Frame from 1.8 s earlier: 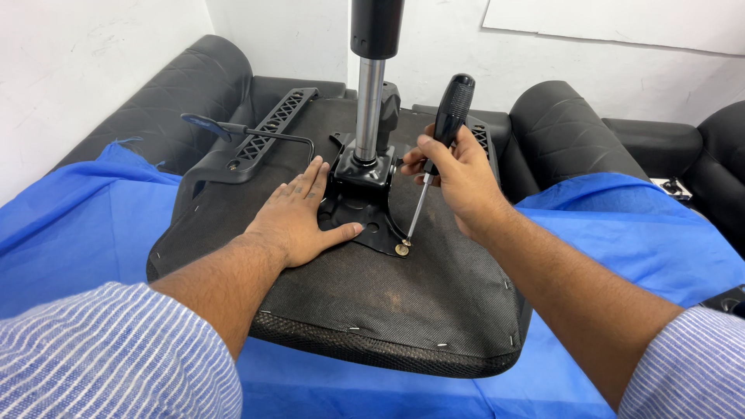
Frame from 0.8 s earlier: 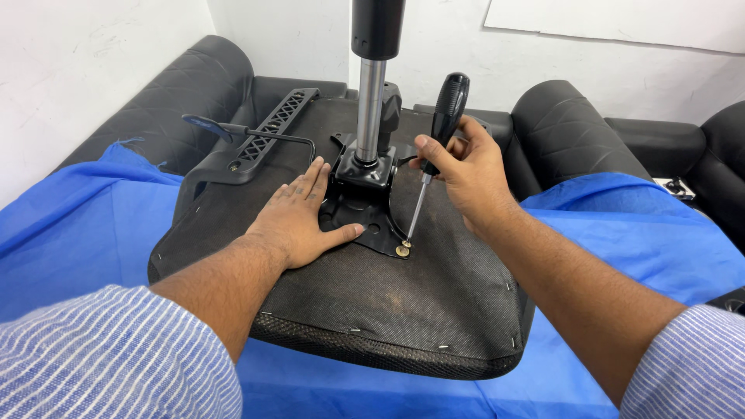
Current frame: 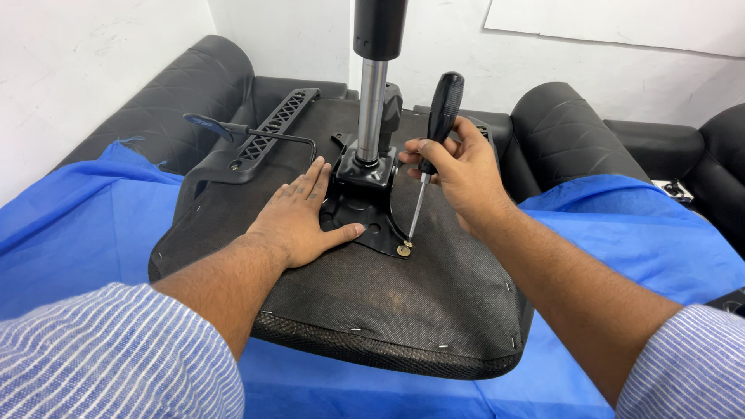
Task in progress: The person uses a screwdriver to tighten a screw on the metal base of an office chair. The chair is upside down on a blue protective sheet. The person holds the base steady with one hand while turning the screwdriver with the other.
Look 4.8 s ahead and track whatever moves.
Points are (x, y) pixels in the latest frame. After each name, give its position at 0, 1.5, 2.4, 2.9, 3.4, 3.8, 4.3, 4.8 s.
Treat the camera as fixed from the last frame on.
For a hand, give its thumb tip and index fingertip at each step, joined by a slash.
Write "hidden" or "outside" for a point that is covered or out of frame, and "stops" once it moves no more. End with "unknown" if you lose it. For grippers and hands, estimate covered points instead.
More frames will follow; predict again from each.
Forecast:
black-handled screwdriver: (438, 136) (423, 191) (430, 180) stops
right hand: (422, 141)/(426, 133) (417, 206)/(436, 180) (397, 238)/(414, 243) (401, 247)/(410, 246) (396, 241)/(407, 246) (403, 252)/(406, 247) stops

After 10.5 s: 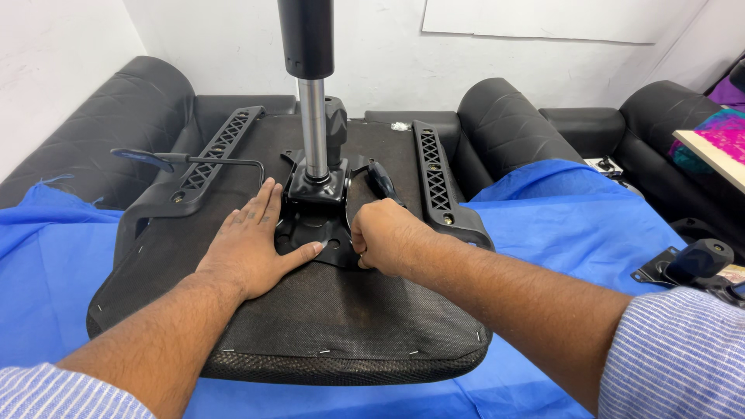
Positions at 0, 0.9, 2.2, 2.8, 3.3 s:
right hand: (364, 267)/(364, 253) (361, 263)/(359, 256) (354, 267)/(349, 254) (367, 274)/(363, 259) (343, 240)/(355, 239)

